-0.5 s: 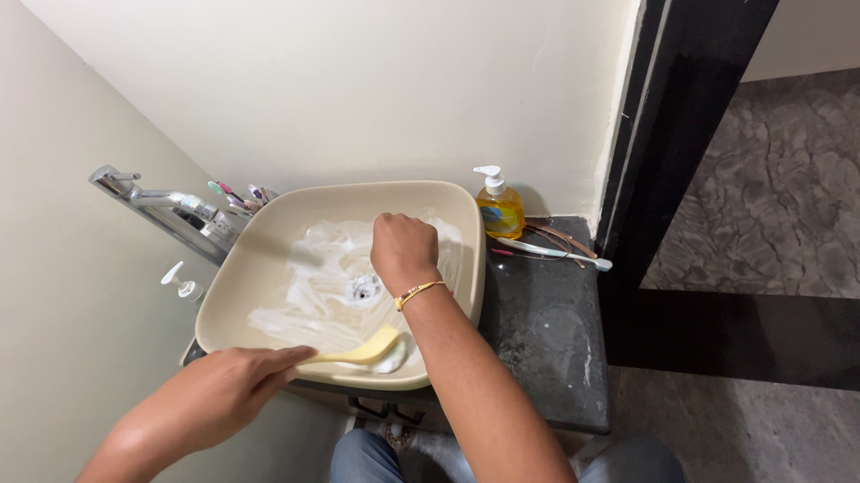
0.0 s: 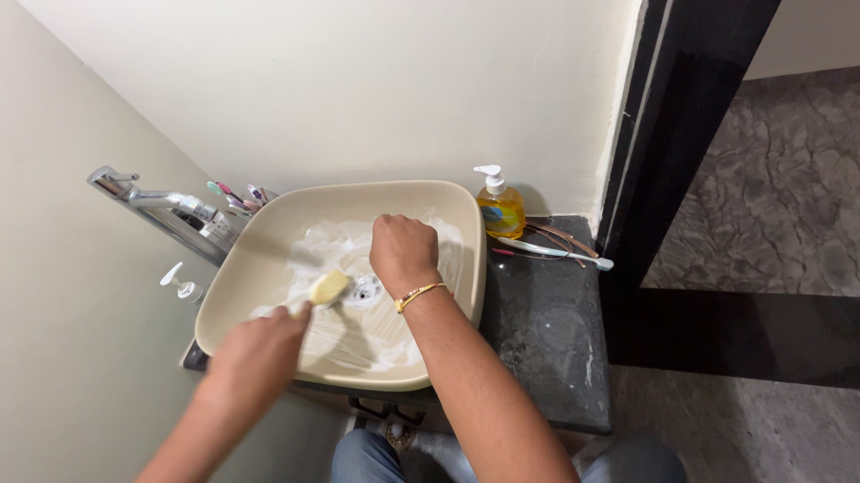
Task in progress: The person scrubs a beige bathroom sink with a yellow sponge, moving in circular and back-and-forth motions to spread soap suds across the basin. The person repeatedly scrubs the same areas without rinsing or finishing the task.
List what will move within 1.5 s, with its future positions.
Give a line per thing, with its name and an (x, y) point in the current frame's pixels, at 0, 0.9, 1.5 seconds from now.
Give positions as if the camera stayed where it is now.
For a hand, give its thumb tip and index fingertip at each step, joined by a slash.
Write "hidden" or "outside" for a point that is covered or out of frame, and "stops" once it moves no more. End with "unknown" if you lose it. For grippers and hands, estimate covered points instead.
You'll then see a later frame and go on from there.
yellow scrub brush with handle: (324, 291) (364, 262) (346, 246)
left hand: (283, 331)/(300, 302) (320, 304)/(335, 274) (312, 286)/(321, 260)

